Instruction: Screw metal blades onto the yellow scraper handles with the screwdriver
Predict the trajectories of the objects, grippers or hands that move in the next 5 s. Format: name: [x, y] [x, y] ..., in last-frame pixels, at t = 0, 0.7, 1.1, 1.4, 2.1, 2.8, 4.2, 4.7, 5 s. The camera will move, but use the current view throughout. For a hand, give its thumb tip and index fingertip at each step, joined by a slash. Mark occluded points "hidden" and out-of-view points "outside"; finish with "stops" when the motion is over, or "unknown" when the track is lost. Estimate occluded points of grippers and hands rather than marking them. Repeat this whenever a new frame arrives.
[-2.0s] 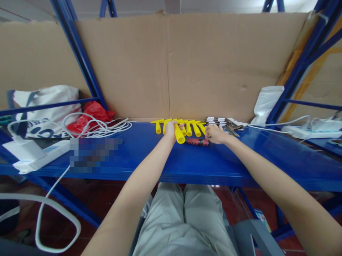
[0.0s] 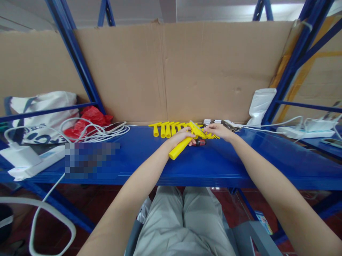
yellow scraper handle: [183, 144] [182, 142] [181, 142] [182, 142] [189, 131] stops
flat metal blade: hidden [211, 120] [228, 131] [227, 131] hidden hidden hidden hidden hidden
left hand: [196, 137]/[198, 130] [193, 135]/[194, 129] [191, 132]/[190, 128] [191, 133]/[190, 127] [187, 136]/[200, 130] stops
right hand: [204, 130]/[205, 132] [215, 126]/[216, 128] [229, 130]/[229, 132] [227, 131]/[228, 133] [212, 125]/[210, 124] [202, 130]/[193, 127] [216, 133]/[214, 132] [215, 132]/[211, 132] [214, 130]/[211, 130]

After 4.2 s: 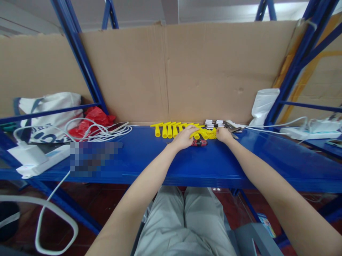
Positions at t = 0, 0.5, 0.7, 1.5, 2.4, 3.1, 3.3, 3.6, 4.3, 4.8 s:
yellow scraper handle: [192, 132] [193, 132] [193, 132] [202, 126] [163, 125] [173, 127] [172, 127] [173, 127] [173, 125] [194, 123]
left hand: [191, 138]/[201, 130] [190, 137]/[201, 131] [190, 137]/[201, 129] [191, 136]/[197, 124] [163, 128]/[163, 122] [179, 133]/[172, 123] [178, 133]/[168, 122] [177, 135]/[171, 123] [172, 124]/[172, 119] [190, 128]/[193, 123]
right hand: [218, 133]/[216, 132] [216, 132]/[213, 132] [216, 130]/[212, 130] [217, 119]/[215, 117] [208, 130]/[205, 130] [208, 132]/[205, 134] [209, 132]/[206, 135] [208, 133]/[207, 137] [208, 133]/[207, 136] [209, 127]/[210, 117]

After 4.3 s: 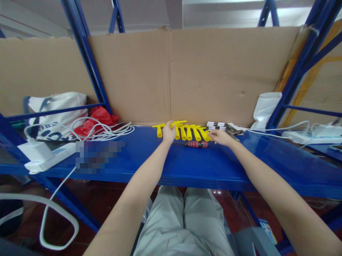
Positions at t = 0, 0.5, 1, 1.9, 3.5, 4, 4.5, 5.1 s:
yellow scraper handle: [175, 126] [196, 125] [202, 126] [192, 130] [180, 139] stops
flat metal blade: hidden hidden hidden hidden [231, 134] [231, 134] [231, 133] [212, 127]
left hand: [174, 125]/[174, 121] [191, 129]/[195, 124] [196, 132]/[199, 125] [190, 135]/[192, 127] [187, 137]/[190, 132] stops
right hand: [210, 135]/[208, 138] [210, 129]/[211, 120] [216, 123]/[215, 122] [201, 133]/[195, 124] [230, 132]/[234, 133] unknown

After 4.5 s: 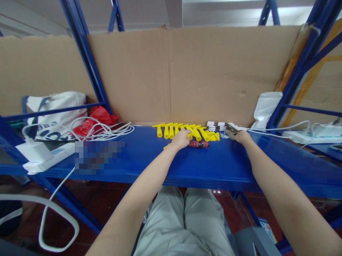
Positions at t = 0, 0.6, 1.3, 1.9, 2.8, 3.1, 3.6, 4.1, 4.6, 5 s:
yellow scraper handle: [180, 139] [180, 139] [181, 139] [182, 139] [182, 138] [182, 139] [182, 138] [186, 140] stops
flat metal blade: [231, 133] [212, 126] [199, 130] [199, 130] [199, 128] [199, 129] [200, 128] [205, 132] [208, 134] [207, 134]
left hand: [187, 136]/[191, 132] [188, 136]/[191, 132] [191, 136]/[196, 131] [192, 136]/[197, 130] [193, 136]/[200, 130] [191, 137]/[200, 129] [193, 134]/[199, 128] [195, 138]/[204, 130] [197, 139]/[206, 134] [197, 138]/[205, 133]
right hand: [226, 133]/[233, 132] [216, 129]/[220, 132] [203, 133]/[207, 135] [204, 131]/[207, 137] [199, 132]/[206, 136] [198, 131]/[205, 135] [200, 130]/[203, 132] [204, 129]/[206, 131] stops

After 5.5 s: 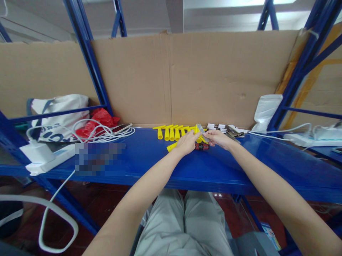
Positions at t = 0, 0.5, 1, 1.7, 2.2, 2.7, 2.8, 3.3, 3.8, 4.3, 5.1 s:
small yellow clamp plate: hidden hidden hidden hidden [218, 136] [219, 131] [219, 131] [214, 128] [208, 131] [204, 134] [204, 136]
right hand: [201, 134]/[204, 139] [201, 133]/[204, 138] [216, 135]/[214, 136] [219, 139]/[219, 139] [223, 137]/[222, 137] [223, 127]/[221, 127] [223, 128]/[220, 128] [213, 128]/[215, 127] [207, 130]/[210, 131] [204, 132]/[207, 135] [202, 133]/[207, 135]

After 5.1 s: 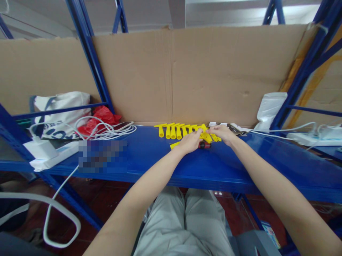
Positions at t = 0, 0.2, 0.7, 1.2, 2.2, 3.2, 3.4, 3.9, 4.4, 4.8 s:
right hand: [204, 131]/[209, 134] [204, 130]/[209, 133] [206, 128]/[209, 130] [203, 130]/[208, 134] [203, 131]/[208, 134] [205, 128]/[207, 131] [215, 122]/[213, 123] [228, 136]/[223, 136] stops

